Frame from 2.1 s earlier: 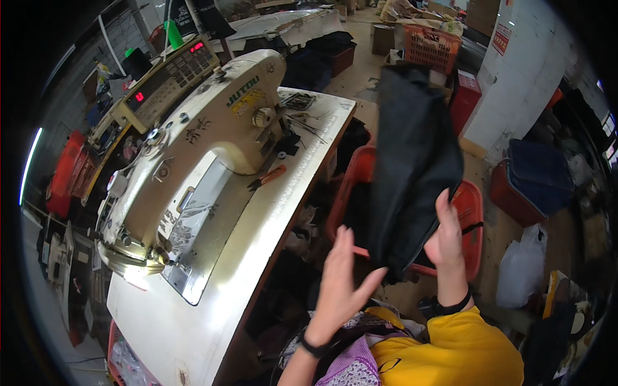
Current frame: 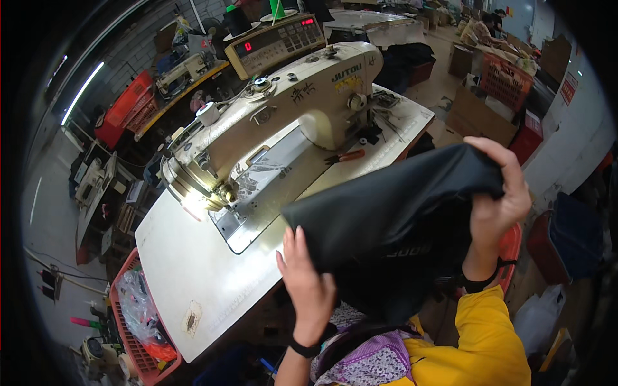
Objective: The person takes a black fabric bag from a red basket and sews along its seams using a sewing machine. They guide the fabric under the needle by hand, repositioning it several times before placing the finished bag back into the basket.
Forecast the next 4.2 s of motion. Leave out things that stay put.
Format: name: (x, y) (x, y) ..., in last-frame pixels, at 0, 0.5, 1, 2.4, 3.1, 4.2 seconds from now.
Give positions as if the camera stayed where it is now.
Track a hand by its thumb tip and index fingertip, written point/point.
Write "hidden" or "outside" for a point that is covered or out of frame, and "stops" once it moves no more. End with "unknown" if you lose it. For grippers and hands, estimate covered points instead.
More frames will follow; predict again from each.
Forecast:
black fabric bag with white lettering: (396, 227) (358, 229) (328, 226) (262, 282) (269, 272) (266, 257)
left hand: (318, 273)/(300, 232) (303, 232)/(302, 207) (247, 311)/(206, 292) (248, 285)/(238, 249) (214, 233)/(224, 214) (218, 260)/(218, 235)
right hand: (470, 173)/(472, 140) (372, 233)/(402, 184) (433, 195)/(425, 191) (278, 236)/(252, 240) (264, 194)/(255, 191) (298, 237)/(283, 224)

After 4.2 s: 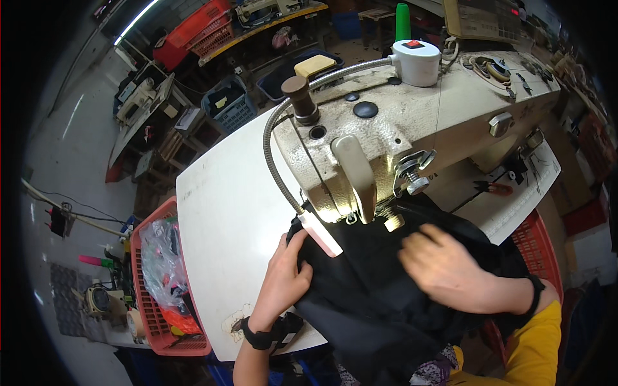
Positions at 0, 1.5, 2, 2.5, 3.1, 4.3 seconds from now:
black fabric bag with white lettering: (372, 285) (382, 292) (383, 297) (380, 296) (382, 292) (394, 273)
left hand: (300, 264)/(307, 231) (370, 289)/(357, 250) (373, 292)/(363, 245) (368, 287)/(360, 240) (368, 278)/(355, 234) (394, 313)/(378, 269)
right hand: (420, 272)/(406, 249) (382, 287)/(378, 247) (383, 287)/(382, 245) (384, 283)/(381, 241) (383, 273)/(380, 235) (415, 323)/(409, 303)

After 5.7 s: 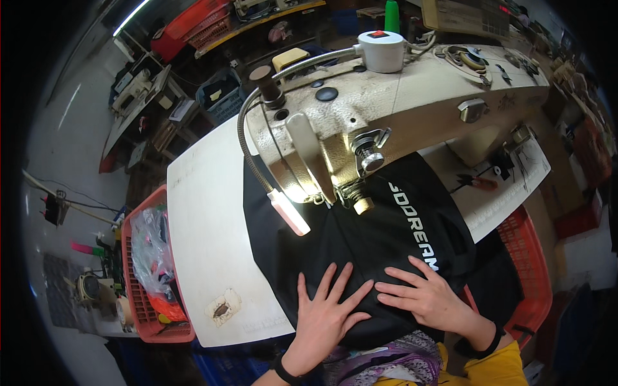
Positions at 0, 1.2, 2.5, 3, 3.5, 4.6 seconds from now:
black fabric bag with white lettering: (357, 246) (354, 230) (359, 235) (354, 234) (344, 227) (250, 143)
left hand: (369, 316)/(373, 282) (376, 287)/(364, 248) (345, 309)/(358, 270) (340, 307)/(356, 281) (355, 288)/(339, 244) (303, 214)/(297, 196)
right hand: (408, 306)/(382, 298) (402, 303)/(381, 290) (397, 298)/(383, 281) (395, 294)/(376, 281) (396, 290)/(368, 282) (366, 219)/(360, 210)

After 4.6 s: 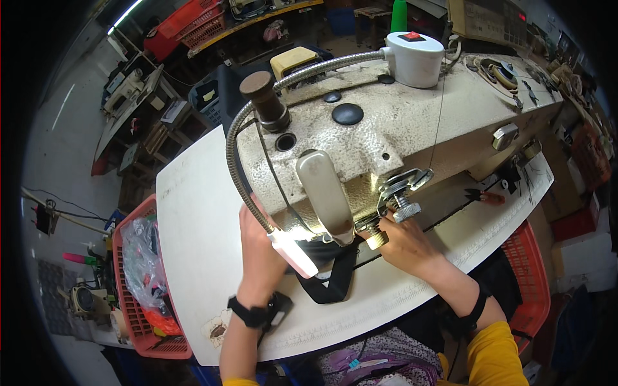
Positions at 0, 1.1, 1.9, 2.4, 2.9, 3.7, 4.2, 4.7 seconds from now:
black fabric bag with white lettering: (241, 154) (231, 180) (216, 180) (227, 123) hidden hidden hidden hidden
black fabric bag with white lettering: hidden hidden hidden hidden (490, 279) (504, 282) (526, 296) (499, 271)
left hand: (299, 232)/(293, 213) (305, 235)/(321, 225) (297, 240)/(307, 234) (278, 199)/(265, 166) (312, 295)/(308, 265) (321, 299)/(326, 276) (479, 319)/(483, 303) (494, 331)/(500, 315)
right hand: (367, 238)/(361, 227) (376, 224)/(369, 216) (362, 223)/(351, 210) (471, 225)/(468, 212) (458, 290)/(474, 276) (528, 297)/(527, 299) (566, 331)/(569, 313) (508, 307)/(510, 317)

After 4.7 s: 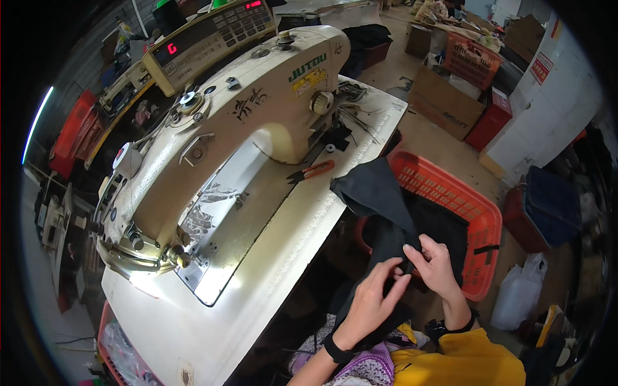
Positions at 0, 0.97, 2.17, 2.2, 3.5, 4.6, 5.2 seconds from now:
black fabric bag with white lettering: (381, 222) (404, 251) (235, 326) (236, 324) (256, 309) (270, 293) (268, 298)
left hand: (403, 278)/(398, 261) (294, 347)/(285, 328) (197, 309)/(200, 285) (197, 305)/(199, 281) (173, 291)/(165, 275) (256, 316)/(243, 325) (259, 303)/(226, 278)
right hand: (406, 249)/(418, 255) (530, 269)/(515, 249) (239, 280)/(219, 279) (238, 277)/(218, 275) (269, 281)/(246, 259) (288, 309)/(246, 286) (293, 322)/(268, 292)

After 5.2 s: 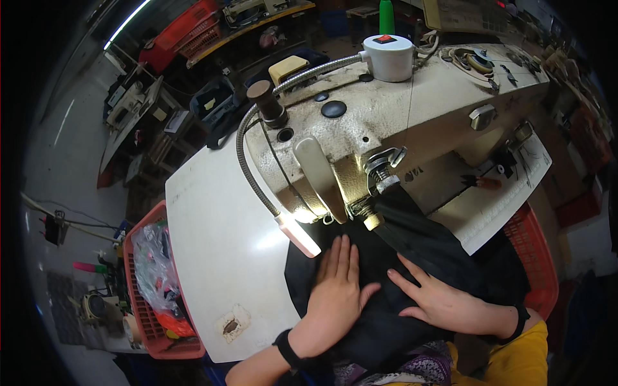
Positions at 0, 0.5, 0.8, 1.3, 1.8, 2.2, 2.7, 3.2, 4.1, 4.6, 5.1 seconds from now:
black fabric bag with white lettering: (381, 280) (382, 287) (375, 286) (378, 287) (378, 275) (377, 283) (377, 283) (375, 281) (369, 278) (370, 271) (369, 265)
left hand: (375, 284)/(355, 244) (361, 275)/(355, 250) (335, 298)/(320, 293) (367, 296)/(344, 240) (374, 291)/(347, 241) (371, 297)/(354, 253) (367, 282)/(350, 240) (368, 279)/(350, 232) (357, 271)/(339, 228) (359, 314)/(337, 307) (373, 296)/(345, 243)
right hand: (401, 316)/(393, 277) (368, 264)/(352, 237) (368, 271)/(356, 237) (372, 278)/(360, 241) (391, 301)/(394, 279) (385, 295)/(384, 277) (365, 277)/(358, 241) (365, 273)/(358, 237) (362, 261)/(358, 227) (391, 307)/(382, 287) (392, 292)/(378, 274)

